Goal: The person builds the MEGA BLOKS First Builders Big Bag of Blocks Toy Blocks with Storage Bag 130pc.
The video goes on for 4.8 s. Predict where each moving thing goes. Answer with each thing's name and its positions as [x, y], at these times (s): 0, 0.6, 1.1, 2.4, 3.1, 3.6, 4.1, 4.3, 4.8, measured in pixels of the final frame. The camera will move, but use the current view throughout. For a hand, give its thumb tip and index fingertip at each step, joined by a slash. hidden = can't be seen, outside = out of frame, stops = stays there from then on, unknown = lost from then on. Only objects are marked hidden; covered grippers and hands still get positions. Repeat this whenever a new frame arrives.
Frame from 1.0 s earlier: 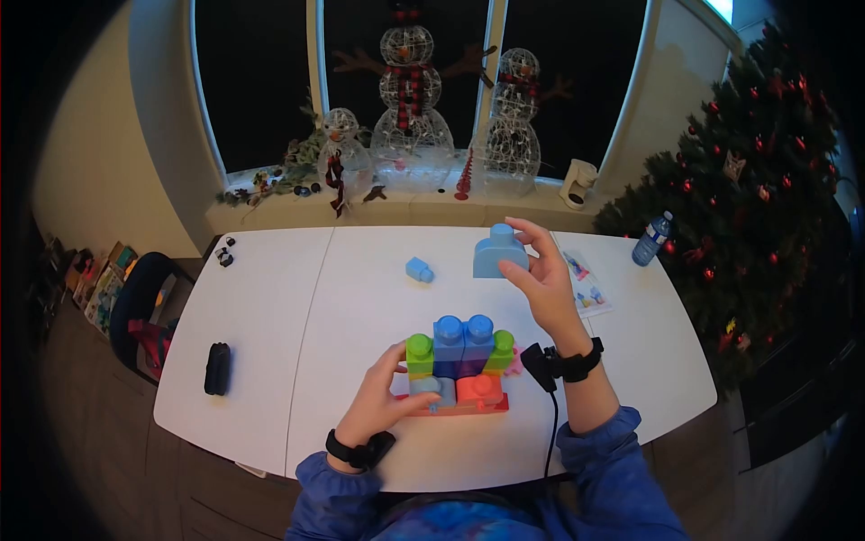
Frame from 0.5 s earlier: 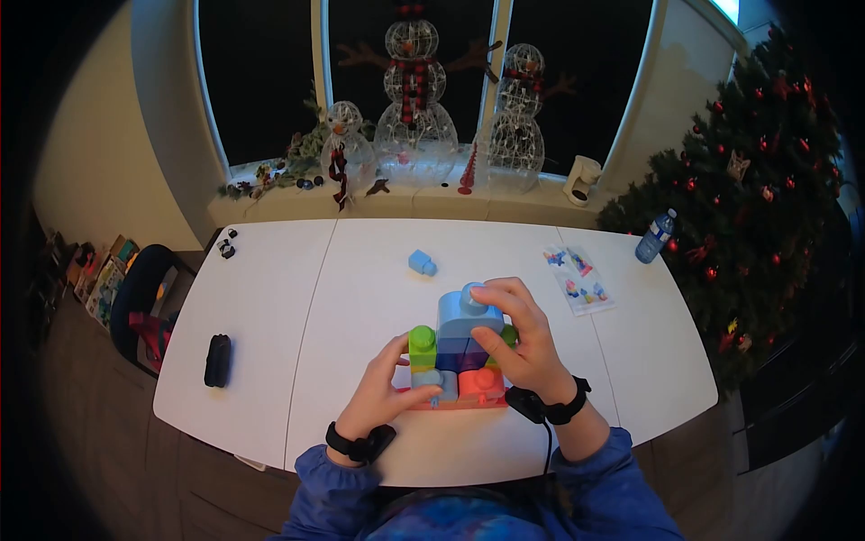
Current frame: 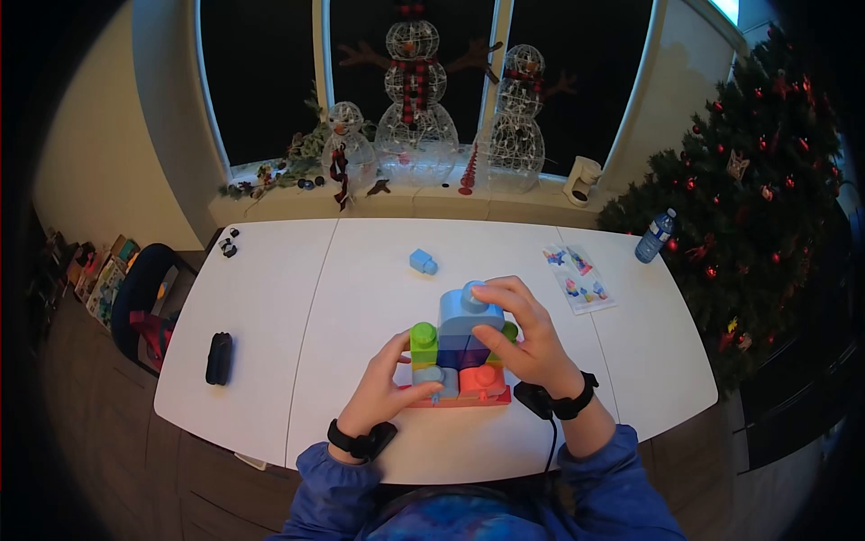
small light blue block: [423, 262] [423, 262] [430, 261] [484, 269] stops
dark blue gear piece: hidden hidden hidden hidden [510, 305] [453, 399] [441, 395] stops
left hand: [438, 387]/[422, 329] [440, 387]/[423, 329] [441, 387]/[424, 330] [435, 384]/[418, 326] [435, 379]/[422, 327] [447, 359]/[448, 328] stops
right hand: [475, 332]/[471, 291] [437, 267]/[422, 240] [437, 271]/[423, 259] [507, 311]/[497, 280] [510, 325]/[524, 308] [456, 425]/[471, 401] [438, 419]/[447, 406] [436, 419]/[446, 406] [432, 422]/[441, 407]

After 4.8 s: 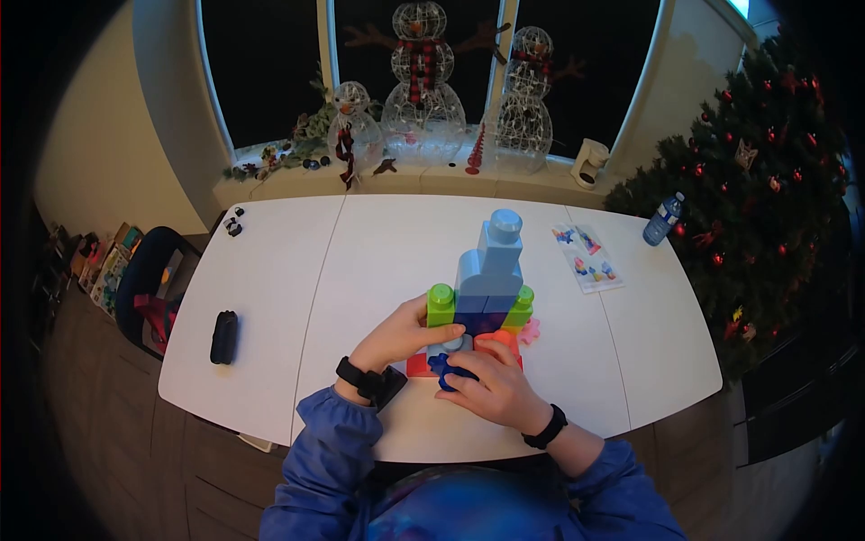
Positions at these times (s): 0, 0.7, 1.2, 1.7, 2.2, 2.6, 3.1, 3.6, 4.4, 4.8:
wide light blue rounded block: [489, 273] [489, 273] [489, 273] [489, 273] [489, 273] [489, 273] [489, 273] [489, 273] [480, 211] [479, 211]
small light blue block: [503, 231] [503, 231] [503, 231] [503, 231] [503, 231] [503, 231] [503, 231] [503, 231] [485, 174] [485, 175]
dark blue gear piece: [451, 371] [447, 379] [447, 366] [450, 365] [450, 365] [450, 365] [450, 365] [450, 365] [449, 298] [446, 299]
pink gear piece: [530, 330] [530, 330] [530, 330] [530, 330] [547, 329] [500, 369] [493, 365] [500, 361] [489, 301] [490, 301]
multicolored block structure with red base: [473, 329] [474, 327] [474, 327] [474, 330] [476, 330] [476, 329] [476, 329] [475, 329] [472, 274] [471, 272]
left hand: [463, 331]/[463, 307] [463, 331]/[463, 305] [462, 331]/[462, 306] [464, 332]/[464, 308] [461, 330]/[463, 317] [460, 331]/[464, 317] [460, 330]/[464, 316] [447, 352]/[434, 273] [443, 301]/[431, 236] [431, 308]/[413, 239]
right hand: [442, 397]/[452, 381] [449, 394]/[464, 384] [449, 385]/[458, 377] [537, 313]/[547, 306] [542, 340]/[557, 330] [504, 386]/[515, 383] [501, 382]/[506, 384] [510, 375]/[537, 318] [490, 313]/[506, 247] [511, 316]/[533, 246]

